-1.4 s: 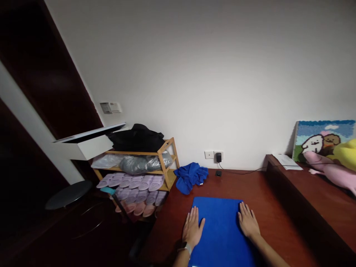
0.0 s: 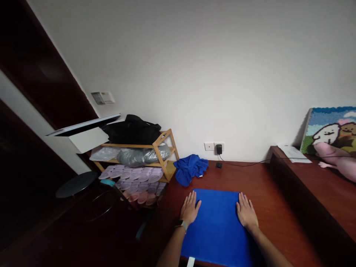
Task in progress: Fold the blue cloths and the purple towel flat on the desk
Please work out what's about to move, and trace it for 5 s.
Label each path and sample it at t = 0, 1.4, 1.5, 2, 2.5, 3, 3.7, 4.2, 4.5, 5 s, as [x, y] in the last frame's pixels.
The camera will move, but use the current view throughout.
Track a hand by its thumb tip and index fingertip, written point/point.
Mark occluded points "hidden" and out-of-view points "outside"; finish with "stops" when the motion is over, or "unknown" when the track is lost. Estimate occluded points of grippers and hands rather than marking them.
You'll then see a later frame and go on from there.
left hand: [201, 201]/[197, 192] [183, 219]/[181, 208] [183, 218]/[182, 208] [183, 218]/[183, 208] [225, 231]/[223, 214] [196, 241]/[191, 221] [218, 243]/[213, 222] [210, 252]/[206, 231] [192, 254]/[188, 233] [224, 249]/[221, 227]
right hand: [237, 203]/[240, 194] [237, 204]/[240, 195] [237, 204]/[240, 195] [243, 232]/[246, 217] [244, 237]/[247, 222] [243, 237]/[247, 222] [244, 253]/[246, 235] [244, 253]/[245, 235] [245, 249]/[246, 232] [243, 234]/[246, 220]

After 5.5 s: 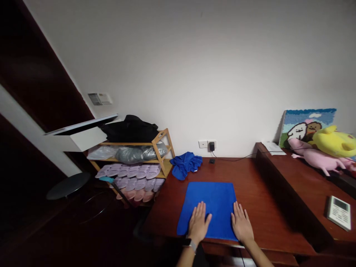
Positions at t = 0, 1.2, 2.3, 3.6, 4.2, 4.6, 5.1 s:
left hand: [209, 216]/[205, 203] [229, 203]/[227, 194] [197, 201]/[193, 193] [193, 193]/[189, 185] [226, 193]/[224, 184] [188, 193]/[185, 186] [172, 206]/[169, 199]
right hand: [231, 214]/[234, 204] [229, 204]/[230, 195] [227, 193]/[229, 186] stops

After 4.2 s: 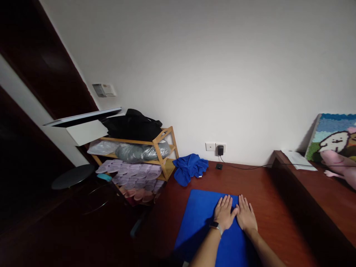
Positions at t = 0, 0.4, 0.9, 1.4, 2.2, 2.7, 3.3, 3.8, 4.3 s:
blue cloth: [211, 225] [211, 225] [211, 225] [216, 230] [252, 220] [251, 201] [248, 182] [246, 182] [241, 186]
left hand: [235, 208]/[233, 196] [190, 202]/[188, 193] [171, 216]/[169, 207] [169, 216]/[169, 206] [168, 216]/[169, 206] [168, 215]/[169, 205] [169, 216]/[169, 206] [169, 217]/[169, 206] [168, 219]/[169, 207]
right hand: [238, 207]/[240, 197] [238, 206]/[241, 197] [238, 207]/[241, 197] [209, 245]/[214, 227] [245, 225]/[248, 212] [238, 207]/[242, 196] [240, 187]/[243, 179] [239, 182]/[240, 179] [185, 188]/[184, 186]

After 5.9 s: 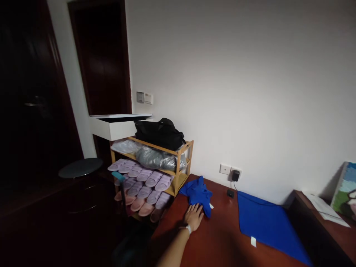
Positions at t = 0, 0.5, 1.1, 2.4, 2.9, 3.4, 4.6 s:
blue cloth: [198, 194] [200, 187] stops
left hand: [203, 212]/[203, 206] [252, 245]/[255, 242] outside [175, 236]/[176, 230] [145, 260]/[150, 247] [185, 219]/[186, 220] [190, 228]/[191, 216]

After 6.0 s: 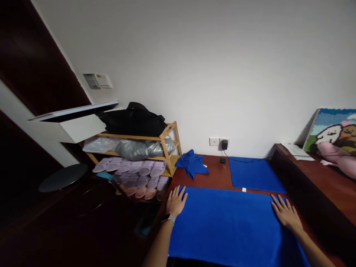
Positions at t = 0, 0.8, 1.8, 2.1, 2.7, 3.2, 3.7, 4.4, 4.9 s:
left hand: [186, 194]/[185, 187] [184, 194]/[182, 186] [183, 193]/[182, 185] [182, 191]/[181, 184] [190, 193]/[188, 185] [189, 196]/[187, 186] [178, 223]/[177, 210] [179, 222]/[177, 209] [175, 223]/[174, 210]
right hand: [274, 207]/[275, 197] [210, 197]/[211, 187] [272, 203]/[273, 194] [272, 202]/[274, 193] [225, 198]/[227, 188] [276, 207]/[275, 198] [199, 228]/[201, 211] [294, 243]/[289, 228] [265, 232]/[266, 217]

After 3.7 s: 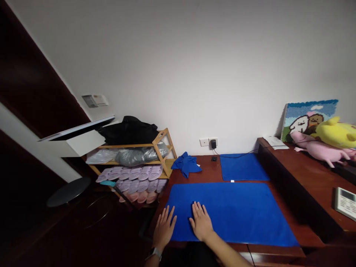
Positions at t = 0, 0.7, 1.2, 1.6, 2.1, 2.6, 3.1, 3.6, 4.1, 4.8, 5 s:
blue cloth: [224, 211] [224, 211] [224, 211] [224, 211] [224, 211] [224, 211] [224, 211] [221, 207] [208, 213] [183, 218] [182, 219]
left hand: [175, 217]/[174, 206] [175, 216]/[174, 206] [172, 217]/[171, 206] [172, 218]/[171, 207] [180, 194]/[179, 187] [179, 194]/[178, 187] [272, 239]/[278, 233] unknown
right hand: [191, 217]/[193, 204] [273, 221]/[271, 210] [249, 215]/[251, 203] [275, 226]/[273, 218] [209, 194]/[211, 185] [259, 191]/[259, 184] [262, 186]/[261, 182] [265, 184]/[265, 184] [242, 174]/[241, 176] [172, 190]/[170, 191] [173, 190]/[172, 190]

